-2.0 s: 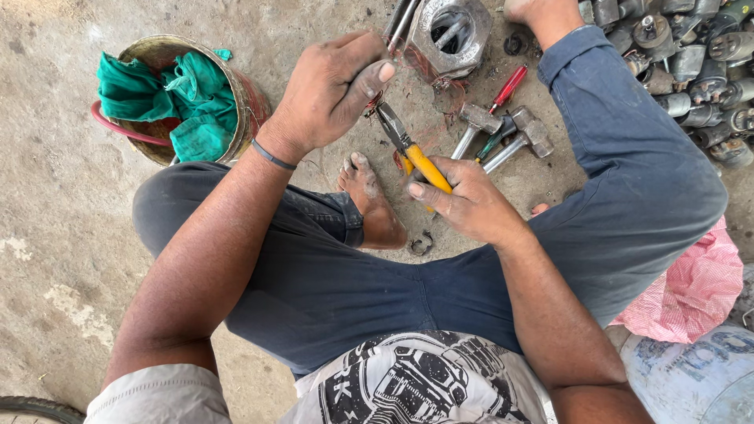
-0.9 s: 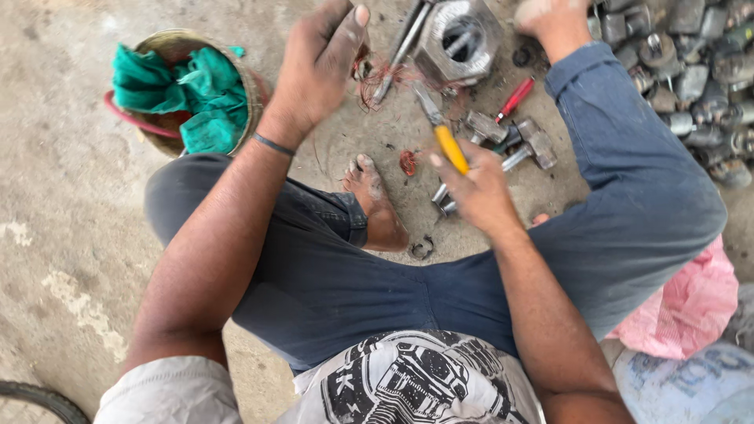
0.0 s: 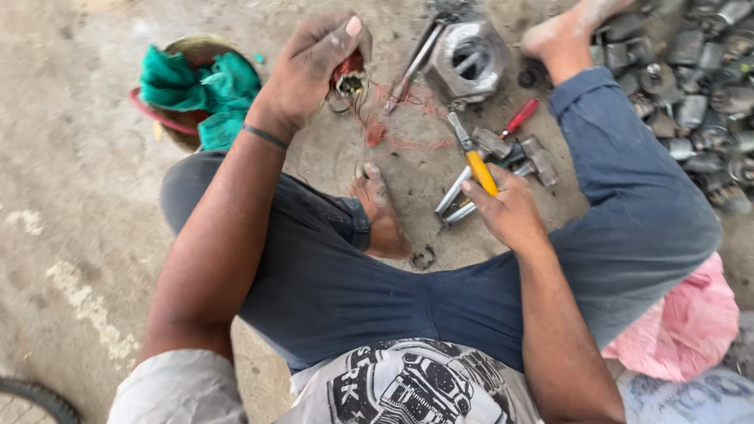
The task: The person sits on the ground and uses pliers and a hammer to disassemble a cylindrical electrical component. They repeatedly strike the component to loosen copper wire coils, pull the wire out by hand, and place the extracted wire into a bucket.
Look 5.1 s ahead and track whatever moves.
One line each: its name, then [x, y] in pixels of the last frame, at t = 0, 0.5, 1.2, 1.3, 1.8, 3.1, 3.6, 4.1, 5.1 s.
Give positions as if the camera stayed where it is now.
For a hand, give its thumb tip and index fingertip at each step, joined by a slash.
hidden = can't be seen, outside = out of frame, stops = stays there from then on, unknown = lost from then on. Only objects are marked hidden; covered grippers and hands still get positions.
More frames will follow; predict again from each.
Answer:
yellow-handled pliers: [472, 155] [457, 147] [373, 220] [351, 224] [448, 159] [438, 155] [407, 178] [407, 184] [432, 165]
copper-wound motor armature: [349, 74] [382, 87] [397, 79] [384, 67] [396, 92] [409, 86] [405, 112] [406, 112] [376, 83]
tangle of loose copper wire: [406, 118] [406, 117] [416, 112] [419, 100] [435, 105] [454, 88] [438, 118] [434, 118] [449, 107]
left hand: [348, 22]/[360, 59] [389, 48]/[400, 74] [400, 41]/[398, 66] [384, 29]/[394, 60] [405, 57]/[404, 77] [427, 83]/[405, 62] [419, 71]/[417, 96] [412, 68]/[418, 103] [370, 33]/[392, 72]
right hand: [464, 185]/[474, 175] [446, 183]/[444, 166] [382, 236]/[392, 218] [365, 246]/[371, 222] [444, 196]/[445, 181] [436, 182]/[453, 166] [399, 220]/[390, 217] [412, 221]/[397, 233] [417, 193]/[426, 171]

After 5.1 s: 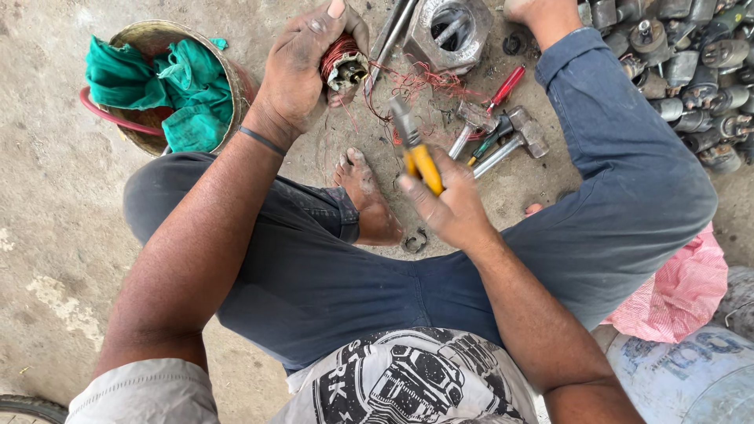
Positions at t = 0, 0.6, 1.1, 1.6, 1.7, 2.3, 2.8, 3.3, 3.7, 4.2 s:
yellow-handled pliers: [413, 148] [384, 158] [395, 158] [386, 176] [384, 152] [385, 165] [391, 224] [394, 175] [383, 180] [378, 184]
copper-wound motor armature: [344, 64] [364, 82] [384, 88] [367, 78] [361, 62] [377, 81] [367, 157] [350, 90] [344, 110] [345, 110]
tangle of loose copper wire: [426, 85] [424, 96] [425, 93] [409, 112] [427, 98] [416, 99] [407, 187] [404, 80] [420, 94] [423, 96]
left hand: [331, 6]/[361, 49] [352, 25]/[380, 69] [385, 41]/[389, 75] [361, 13]/[398, 81] [355, 2]/[387, 57] [389, 43]/[383, 65] [406, 135]/[391, 162] [367, 45]/[364, 69] [368, 71]/[365, 89] [367, 73]/[366, 88]
right hand: [400, 180]/[408, 154] [382, 188]/[385, 182] [399, 183]/[386, 182] [400, 198]/[373, 212] [387, 191]/[369, 189] [401, 191]/[376, 206] [414, 235]/[386, 248] [404, 220]/[382, 203] [422, 225]/[371, 217] [429, 225]/[365, 223]

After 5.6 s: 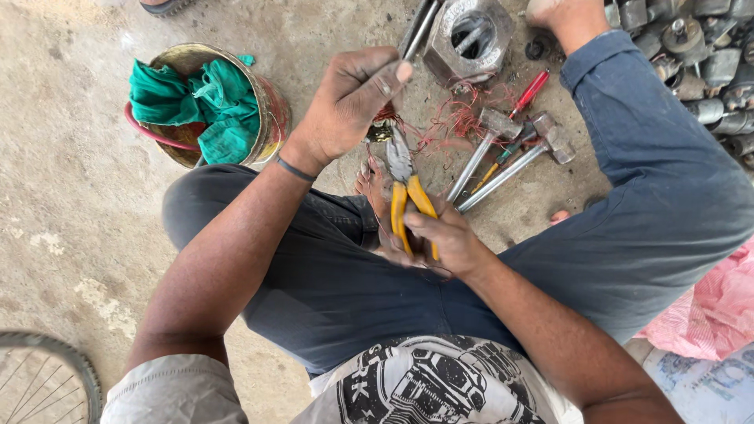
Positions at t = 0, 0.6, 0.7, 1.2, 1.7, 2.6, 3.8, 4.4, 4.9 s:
yellow-handled pliers: [405, 180] [417, 168] [419, 177] [412, 182] stops
copper-wound motor armature: [379, 122] [356, 74] [360, 80] [374, 70] [381, 81] [415, 133] [414, 145] [400, 91] [384, 97]
tangle of loose copper wire: [454, 118] [419, 68] [405, 75] [392, 107] [394, 114] [443, 126] [473, 111] [465, 128] [457, 104]
left hand: [405, 70]/[394, 99] [359, 22]/[353, 54] [366, 28]/[358, 59] [370, 17]/[355, 58] [385, 27]/[378, 56] [435, 102]/[428, 105] [438, 113]/[421, 122] [406, 59]/[395, 79] [402, 58]/[386, 74]
right hand: [408, 215]/[401, 224] [419, 188]/[434, 181] [422, 194]/[434, 187] [422, 263]/[388, 233] [570, 131]/[574, 111] [447, 154]/[455, 151] [424, 158]/[415, 141] [411, 173]/[417, 175] [491, 116]/[490, 103]

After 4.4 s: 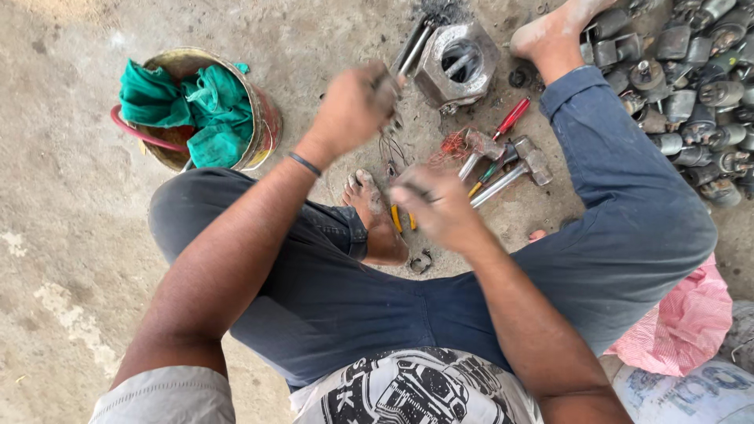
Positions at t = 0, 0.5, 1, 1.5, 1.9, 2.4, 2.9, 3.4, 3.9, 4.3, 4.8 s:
copper-wound motor armature: [390, 108] [376, 113] [401, 152] [401, 159] [380, 118] [394, 142] [405, 161] [406, 143] [407, 122] [406, 117] [410, 110]
tangle of loose copper wire: [451, 147] [445, 124] [469, 123] [490, 117] [436, 121] [485, 107] [486, 138] [492, 126] [428, 147] [435, 118] [428, 131]
left hand: [397, 79]/[386, 97] [394, 78]/[378, 92] [425, 121]/[406, 131] [423, 131]/[404, 128] [392, 73]/[376, 93] [419, 110]/[399, 118] [429, 134]/[402, 136] [442, 142]/[437, 132] [414, 82]/[417, 90] [408, 83]/[392, 98] [424, 98]/[401, 91]
right hand: [398, 187]/[404, 189] [476, 137]/[475, 125] [411, 172]/[412, 163] [428, 166]/[429, 160] [397, 189]/[406, 183] [457, 144]/[461, 130] [428, 157]/[427, 153] [452, 157]/[452, 166] [412, 169]/[411, 166] [439, 146]/[456, 140] [434, 141]/[443, 139]

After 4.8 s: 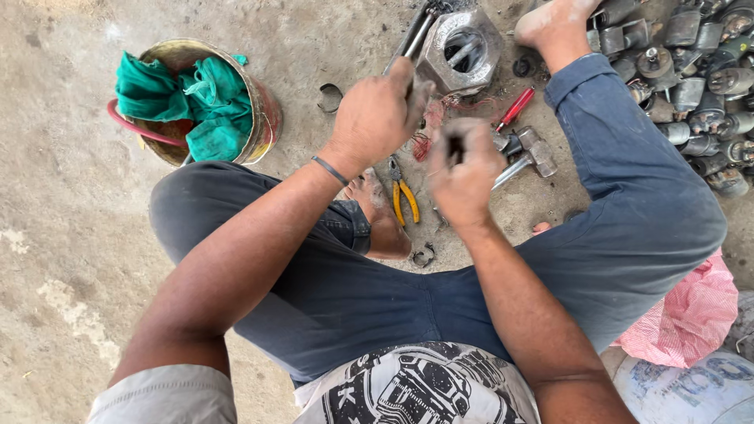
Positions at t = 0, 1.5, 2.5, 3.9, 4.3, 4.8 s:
copper-wound motor armature: [412, 100] [420, 107] [403, 101] [396, 87] [426, 118] [388, 67]
tangle of loose copper wire: [431, 121] [428, 128] [429, 108] [441, 109] [441, 150] [429, 134]
left hand: [428, 87]/[403, 81] [421, 68]/[406, 82] [423, 85]/[392, 86] [424, 88]/[394, 77] [438, 92]/[424, 92] [415, 62]/[385, 58]
right hand: [438, 132]/[447, 129] [439, 139]/[440, 141] [410, 143]/[418, 143] [403, 146]/[403, 139] [455, 128]/[454, 108] [476, 126]/[479, 111]

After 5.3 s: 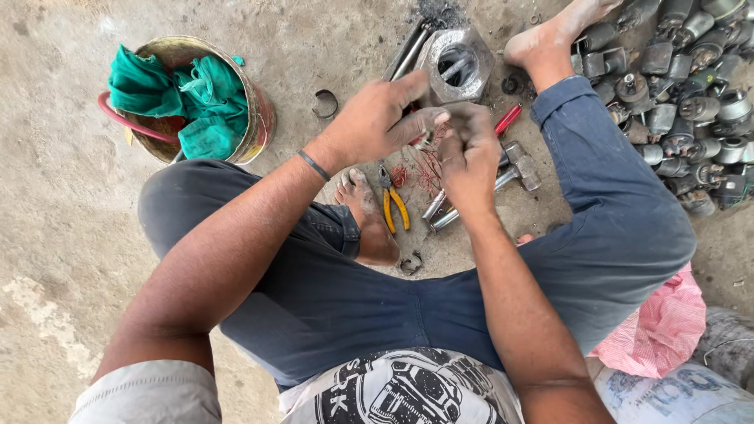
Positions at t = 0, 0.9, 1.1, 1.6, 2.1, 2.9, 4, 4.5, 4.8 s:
copper-wound motor armature: [419, 132] [403, 104] [385, 78] [403, 105] [380, 73] [405, 97] [394, 95] [409, 111] [394, 78]
tangle of loose copper wire: [426, 167] [426, 143] [415, 118] [424, 135] [403, 164] [419, 144] [424, 125] [419, 177] [402, 152]
left hand: [436, 114]/[416, 102] [428, 91]/[400, 91] [411, 70]/[384, 75] [427, 93]/[397, 89] [390, 38]/[372, 55] [430, 94]/[402, 89] [422, 89]/[387, 84] [435, 109]/[408, 96] [412, 64]/[404, 74]
right hand: [449, 141]/[444, 127] [413, 145]/[423, 143] [402, 156]/[411, 156] [417, 147]/[422, 147] [428, 170]/[414, 162] [435, 133]/[440, 133] [402, 147]/[411, 131] [436, 141]/[437, 138] [432, 158]/[418, 150]

